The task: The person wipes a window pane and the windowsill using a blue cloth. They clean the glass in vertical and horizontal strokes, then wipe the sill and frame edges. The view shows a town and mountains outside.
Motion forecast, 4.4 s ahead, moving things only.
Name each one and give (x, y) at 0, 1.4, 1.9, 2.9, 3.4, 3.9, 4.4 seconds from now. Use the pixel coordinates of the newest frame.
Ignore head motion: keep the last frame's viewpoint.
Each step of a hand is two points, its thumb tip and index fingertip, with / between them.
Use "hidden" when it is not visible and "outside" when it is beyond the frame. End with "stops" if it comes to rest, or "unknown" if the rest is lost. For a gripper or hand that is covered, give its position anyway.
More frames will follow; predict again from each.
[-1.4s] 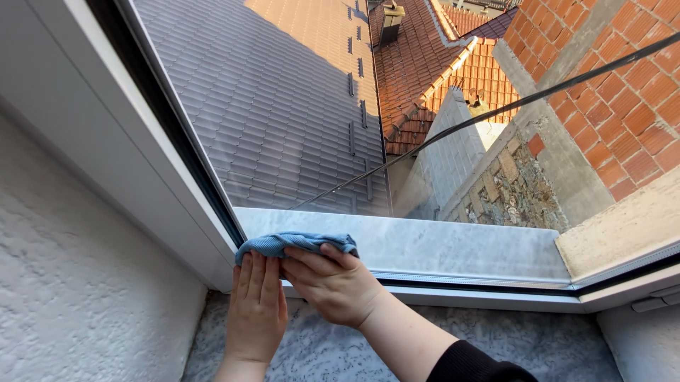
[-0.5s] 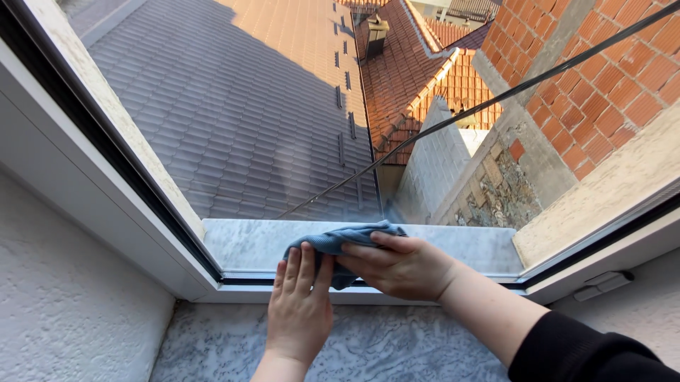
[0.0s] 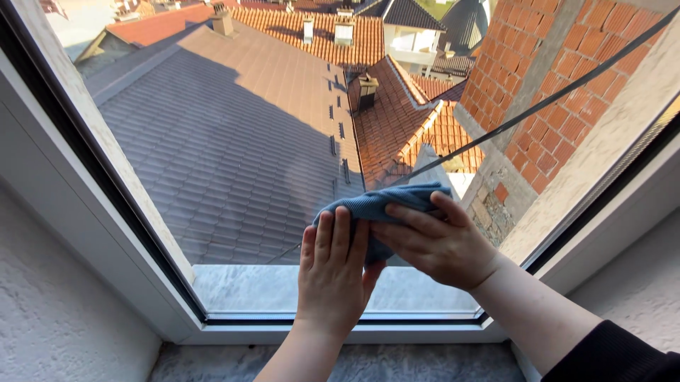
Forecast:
blue cleaning cloth: (377, 210) (404, 248) (402, 291) (455, 286) (541, 139) (519, 182) (499, 232)
left hand: (383, 260)/(363, 217) (374, 273)/(392, 258) (369, 313)/(387, 300) (450, 317)/(442, 290) (523, 180)/(558, 145) (503, 210)/(529, 194) (492, 262)/(514, 247)
right hand: (397, 243)/(376, 236) (420, 275)/(404, 262) (417, 319)/(401, 304) (485, 339)/(460, 308) (577, 166)/(573, 129) (511, 212)/(537, 188) (497, 263)/(520, 243)

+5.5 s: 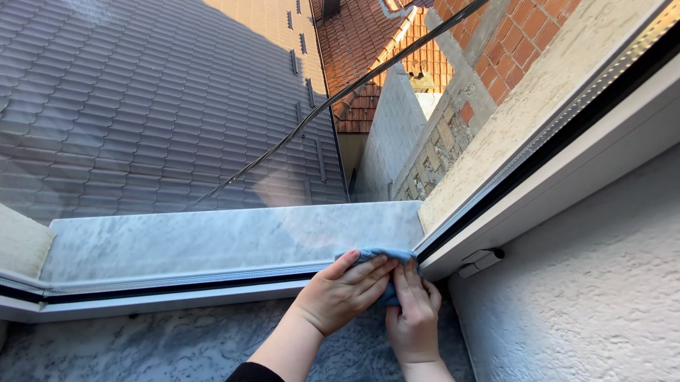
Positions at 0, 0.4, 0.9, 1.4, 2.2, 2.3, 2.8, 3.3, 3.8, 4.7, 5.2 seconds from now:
blue cleaning cloth: (387, 265) (383, 281) (328, 290) (275, 305) (255, 376) (257, 379) outside (232, 359) (229, 347) (220, 333) (276, 329)
left hand: (372, 286)/(391, 272) (366, 296)/(379, 284) (305, 308)/(320, 298) (244, 324)/(266, 308) outside/(243, 354) outside/(251, 332) (206, 376)/(237, 371) (231, 324)/(231, 345) (199, 311)/(233, 325) (124, 292)/(175, 287) outside/(221, 308)
right hand: (402, 303)/(397, 267) (397, 302)/(385, 276) (346, 313)/(333, 288) (299, 326)/(279, 298) (264, 371)/(273, 369) (268, 369)/(286, 373) (298, 374)/(291, 365) (247, 367)/(259, 336) (270, 363)/(258, 347) (291, 327)/(277, 298) (340, 292)/(338, 273)

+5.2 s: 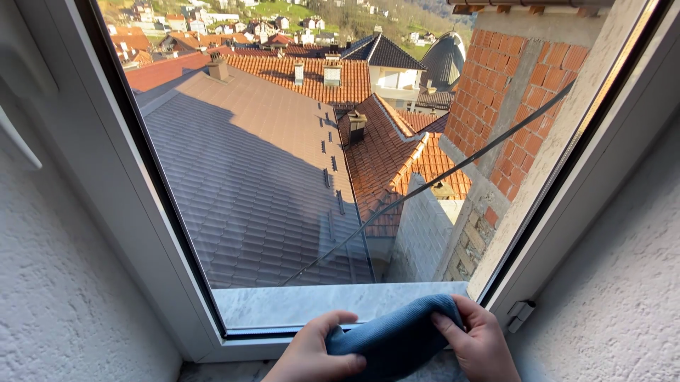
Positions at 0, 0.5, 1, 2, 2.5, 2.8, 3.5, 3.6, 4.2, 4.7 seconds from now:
blue cleaning cloth: (395, 337) (427, 250) outside outside outside outside outside outside outside outside
left hand: (362, 363)/(359, 323) (351, 223)/(354, 208) outside outside outside outside outside outside (564, 18)/outside (489, 50)/outside
right hand: (433, 315)/(428, 305) (486, 215)/(490, 209) outside outside outside outside outside outside outside (502, 28)/outside

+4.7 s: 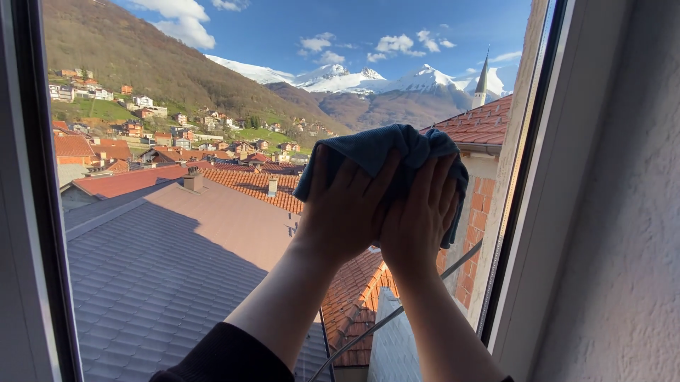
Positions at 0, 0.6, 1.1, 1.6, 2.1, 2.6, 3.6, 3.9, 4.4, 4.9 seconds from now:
blue cleaning cloth: (391, 168) (223, 141) (147, 175) (222, 263) (301, 284) (366, 303) (344, 371) (276, 373) outside outside
left hand: (388, 207)/(399, 157) (227, 182)/(215, 126) (156, 223)/(125, 166) (230, 307)/(204, 266) (308, 327)/(300, 285) (368, 349)/(375, 305) outside/(339, 373) outside/(264, 378) outside outside
right hand: (394, 193)/(435, 155) (237, 173)/(264, 125) (165, 208)/(165, 157) (235, 284)/(234, 251) (316, 304)/(332, 265) (379, 336)/(411, 291) outside/(396, 374) outside/(323, 368) outside outside

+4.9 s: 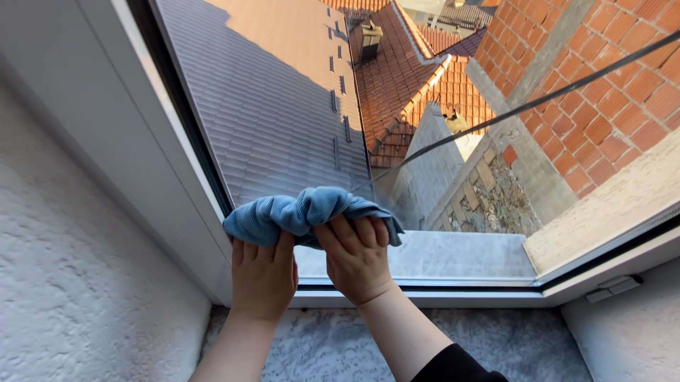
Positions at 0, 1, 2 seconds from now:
blue cleaning cloth: (311, 216) (354, 289) (481, 262)
left hand: (289, 244)/(294, 218) (339, 315)/(348, 284) (466, 287)/(495, 264)
right hand: (330, 240)/(311, 220) (384, 315)/(376, 289) (495, 292)/(514, 264)

